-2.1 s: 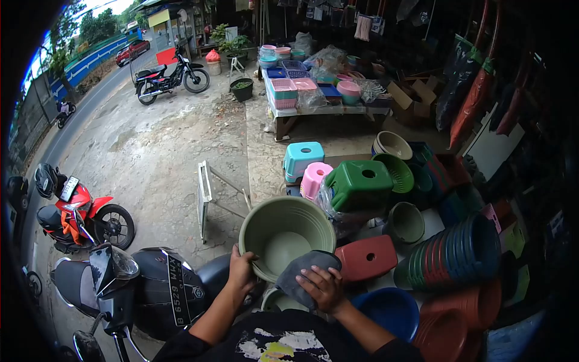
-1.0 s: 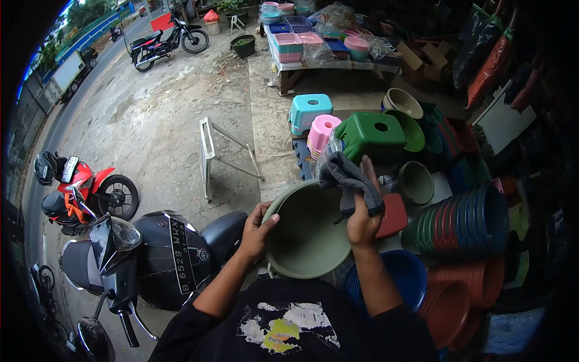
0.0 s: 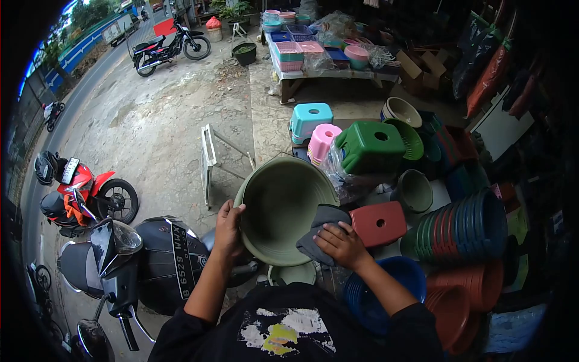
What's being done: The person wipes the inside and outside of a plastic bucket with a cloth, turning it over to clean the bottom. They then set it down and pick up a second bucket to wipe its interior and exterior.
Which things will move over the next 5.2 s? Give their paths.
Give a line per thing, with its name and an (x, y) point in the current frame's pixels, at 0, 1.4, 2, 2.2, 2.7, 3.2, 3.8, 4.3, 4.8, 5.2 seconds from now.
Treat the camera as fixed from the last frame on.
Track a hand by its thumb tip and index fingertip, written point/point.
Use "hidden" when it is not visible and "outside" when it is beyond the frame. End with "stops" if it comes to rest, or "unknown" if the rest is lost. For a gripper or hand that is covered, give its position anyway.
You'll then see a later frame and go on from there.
grey cloth: (324, 231) (322, 205) (311, 221) (307, 226) (344, 205) (328, 213) (348, 221) (339, 219) (336, 232) (357, 248)
olive green plastic bucket: (286, 212) (309, 239) (287, 195) (285, 188) (300, 235) (303, 221) (298, 220) (292, 227) (283, 224) (304, 235)
left hand: (240, 204)/(237, 207) (274, 238)/(269, 252) (245, 191)/(267, 197) (238, 196)/(259, 193) (245, 224)/(262, 225) (288, 225)/(286, 227) (257, 222)/(276, 223) (264, 227)/(268, 223) (251, 222)/(257, 219) (283, 250)/(280, 242)
right hand: (324, 247)/(314, 237) (314, 218)/(314, 194) unknown

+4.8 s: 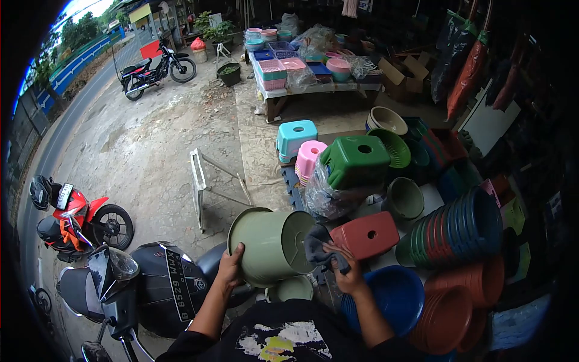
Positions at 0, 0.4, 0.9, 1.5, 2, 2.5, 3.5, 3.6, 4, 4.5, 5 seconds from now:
grey cloth: (323, 249) (345, 263) (331, 290) (373, 276) (416, 237) (408, 216) (398, 236) (398, 237) (398, 236) (400, 231) (383, 219)
olive green plastic bucket: (271, 245) (292, 253) (308, 255) (358, 223) (407, 193) (415, 188) (403, 202) stops
left hand: (240, 245)/(246, 241) (272, 270)/(269, 263) (299, 300)/(302, 290) (333, 238)/(325, 215) (403, 169)/(395, 161) (407, 181)/(401, 175) (395, 198)/(392, 190) (394, 198)/(392, 192) (396, 196)/(392, 187) (395, 198)/(392, 188) (379, 215)/(378, 210)
right hand: (327, 266)/(323, 254) (360, 251)/(365, 243) (332, 272)/(343, 261) (391, 257)/(393, 255) (431, 215)/(427, 219) (423, 201)/(420, 204) (403, 221)/(408, 216) (403, 220)/(408, 215) (401, 220)/(405, 214) (403, 215)/(410, 212) (391, 209)/(390, 212)

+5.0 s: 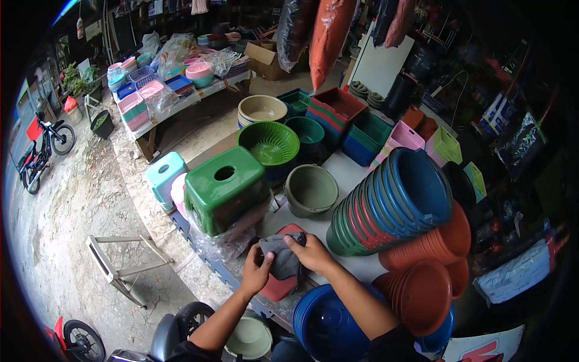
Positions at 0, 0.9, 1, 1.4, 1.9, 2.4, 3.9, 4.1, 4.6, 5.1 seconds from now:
grey cloth: (282, 254) (257, 341) (260, 336) (265, 334) (256, 342) (222, 336) (181, 343) (175, 343) (185, 360) (204, 322)
olive green plastic bucket: (248, 338) (248, 338) (245, 336) (247, 337) (227, 337) (206, 340) (197, 343) (203, 343) (189, 337) (183, 338)
left hand: (274, 255)/(271, 244) (223, 352)/(215, 347) (227, 351)/(220, 345) (231, 351)/(224, 349) (202, 350)/(192, 333) outside/(165, 342) outside/(152, 337) outside/(157, 337) (156, 348)/(149, 330) (163, 356)/(145, 333)
right hand: (285, 240)/(289, 239) (257, 337)/(264, 327) (259, 336)/(267, 325) (266, 332)/(273, 324) (260, 342)/(263, 335) (218, 331)/(222, 325) (174, 350)/(184, 344) (169, 326)/(162, 326) outside/(187, 358) (220, 335)/(219, 316)

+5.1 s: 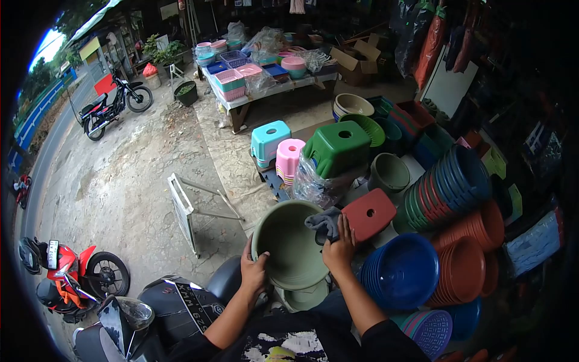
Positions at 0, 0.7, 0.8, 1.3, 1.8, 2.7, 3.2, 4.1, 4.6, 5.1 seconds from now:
grey cloth: (324, 224) (292, 269) (319, 261) (339, 279) (363, 261) (340, 241) (343, 239) (354, 203) (323, 230) (338, 191)
olive green plastic bucket: (291, 244) (287, 246) (281, 241) (294, 238) (315, 226) (327, 234) (307, 224) (313, 233) (329, 219) (334, 233)
left hand: (269, 256)/(257, 233) (263, 253)/(254, 242) (257, 251)/(247, 240) (272, 253)/(259, 241) (290, 251)/(275, 242) (303, 246)/(299, 250) (288, 250)/(272, 234) (312, 272)/(312, 261) (294, 238)/(303, 242) (318, 254)/(312, 251)
right hand: (331, 238)/(340, 217) (300, 270)/(292, 264) (326, 264)/(320, 258) (339, 280)/(336, 278) (369, 253)/(364, 250) (341, 264)/(334, 233) (351, 250)/(338, 242) (361, 213)/(352, 196) (320, 267)/(306, 232) (338, 198)/(337, 209)

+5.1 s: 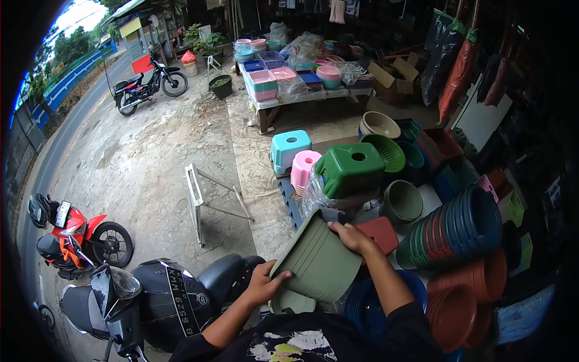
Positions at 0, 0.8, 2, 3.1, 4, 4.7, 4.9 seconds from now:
grey cloth: (333, 216) (337, 250) (324, 278) (319, 280) (365, 283) (454, 224) (441, 218)
olive green plastic bucket: (317, 258) (302, 235) (301, 256) (293, 254) (316, 271) (417, 194) (423, 172)
left hand: (293, 276)/(289, 271) (257, 238)/(274, 238) (263, 247)/(269, 247) (287, 268)/(281, 263) (284, 254)/(275, 237) (384, 204)/(376, 194) (399, 182)/(391, 178)
right hand: (330, 224)/(330, 233) (322, 263)/(337, 237) (320, 306)/(320, 281) (338, 281)/(326, 277) (350, 281)/(362, 270) (450, 228)/(455, 219) (442, 224)/(452, 206)

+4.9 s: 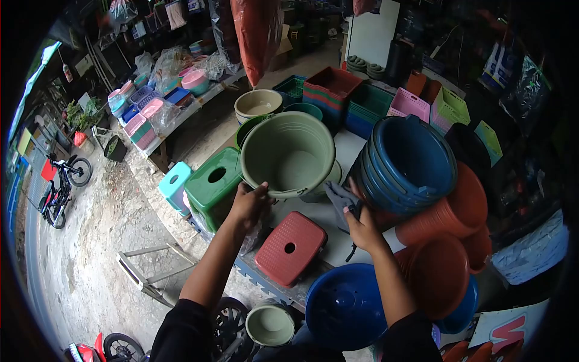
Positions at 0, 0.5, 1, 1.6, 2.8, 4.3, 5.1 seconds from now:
grey cloth: (343, 204) (324, 189) (321, 200) (316, 204) (308, 203) (291, 328) (258, 339)
olive green plastic bucket: (288, 155) (313, 156) (313, 170) stops
olive green plastic bucket: (270, 325) (270, 325) (270, 325) (270, 325) (270, 325) (273, 323) (232, 332)
left hand: (266, 185)/(258, 181) (299, 168)/(287, 167) (301, 178)/(291, 178) (299, 185)/(292, 187) (287, 198)/(283, 198) (257, 339)/(251, 338) (215, 347)/(207, 338)
right hand: (349, 209)/(351, 178) (331, 196)/(326, 172) (326, 206)/(322, 190) (320, 208)/(318, 192) (311, 211)/(308, 198) (292, 322)/(292, 309) (256, 336)/(257, 328)

